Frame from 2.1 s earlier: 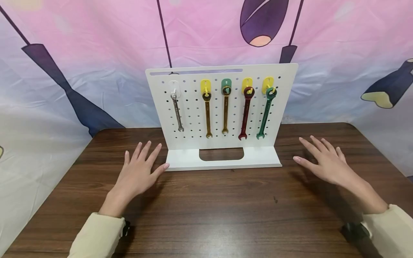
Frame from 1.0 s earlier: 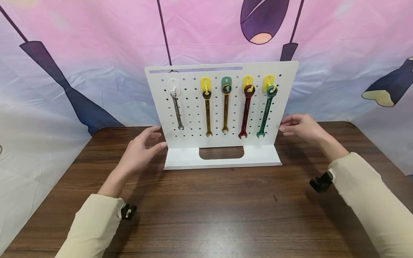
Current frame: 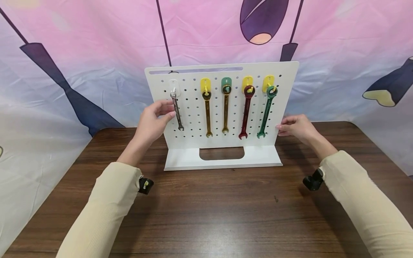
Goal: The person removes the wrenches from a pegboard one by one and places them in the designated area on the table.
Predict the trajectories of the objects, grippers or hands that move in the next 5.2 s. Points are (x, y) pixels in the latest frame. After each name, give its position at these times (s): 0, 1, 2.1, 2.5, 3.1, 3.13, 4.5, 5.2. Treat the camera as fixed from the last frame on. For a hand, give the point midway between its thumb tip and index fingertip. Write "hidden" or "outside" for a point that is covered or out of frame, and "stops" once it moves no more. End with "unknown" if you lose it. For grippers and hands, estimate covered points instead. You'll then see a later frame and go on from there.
small silver wrench: (177, 112) (177, 116) (178, 114) (189, 127) (214, 159) (216, 161) (248, 189) (249, 190)
left hand: (169, 108) (169, 107) (170, 103) (182, 116) (208, 148) (210, 149) (241, 179) (240, 180)

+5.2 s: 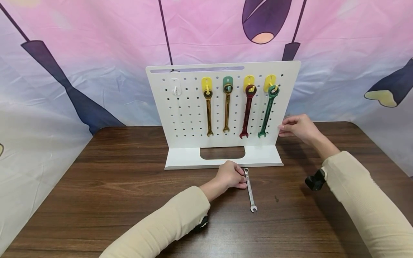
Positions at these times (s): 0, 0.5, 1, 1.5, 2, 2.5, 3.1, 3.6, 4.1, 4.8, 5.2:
gold wrench: (209, 114) (209, 114) (209, 114) (209, 114) (209, 114) (209, 114) (209, 114) (210, 117) (210, 120) stops
left hand: (241, 180) (238, 173) (227, 153) (209, 139) (202, 129) (203, 117) (204, 110) stops

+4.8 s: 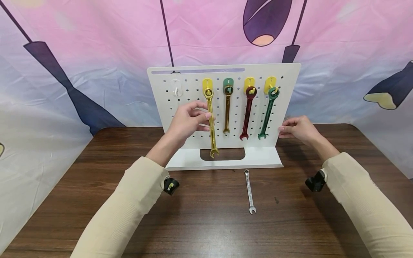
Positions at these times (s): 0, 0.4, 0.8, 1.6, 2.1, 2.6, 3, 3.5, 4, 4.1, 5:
gold wrench: (212, 123) (212, 122) (214, 123) (222, 155) (226, 172) (232, 185) (234, 194) (234, 200) stops
left hand: (205, 112) (206, 111) (208, 111) (217, 145) (220, 161) (225, 173) (227, 181) (227, 187) (227, 186) (227, 186) (224, 175)

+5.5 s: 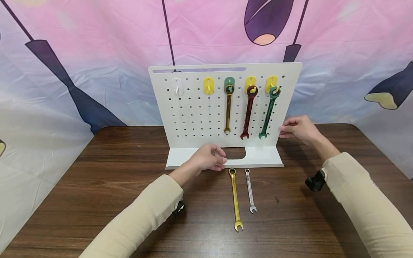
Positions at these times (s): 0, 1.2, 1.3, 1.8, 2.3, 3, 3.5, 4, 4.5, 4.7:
gold wrench: (228, 110) (228, 110) (228, 110) (228, 110) (229, 112) (230, 116) (232, 118) stops
left hand: (221, 159) (221, 125) (221, 123) (224, 114) (225, 109) (226, 109) stops

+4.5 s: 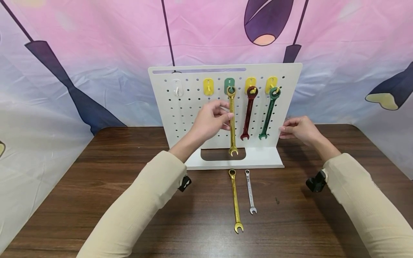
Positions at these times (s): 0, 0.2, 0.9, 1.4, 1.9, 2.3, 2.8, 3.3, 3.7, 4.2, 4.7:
gold wrench: (232, 121) (233, 120) (232, 132) (227, 159) (222, 178) (220, 185) (218, 195) (218, 200) stops
left hand: (228, 112) (228, 111) (227, 124) (221, 150) (215, 168) (213, 176) (212, 186) (212, 190) (212, 190) (212, 186) (219, 165)

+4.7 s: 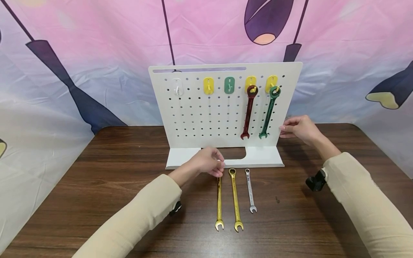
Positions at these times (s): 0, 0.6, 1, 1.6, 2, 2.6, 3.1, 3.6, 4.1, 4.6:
red wrench: (248, 112) (248, 112) (248, 112) (248, 112) (248, 115) (250, 122) (252, 124) (254, 121) (251, 128) (236, 144)
left hand: (219, 165) (225, 142) (232, 126) (242, 112) (243, 111) (246, 115) (248, 116) (250, 113) (247, 119) (232, 136)

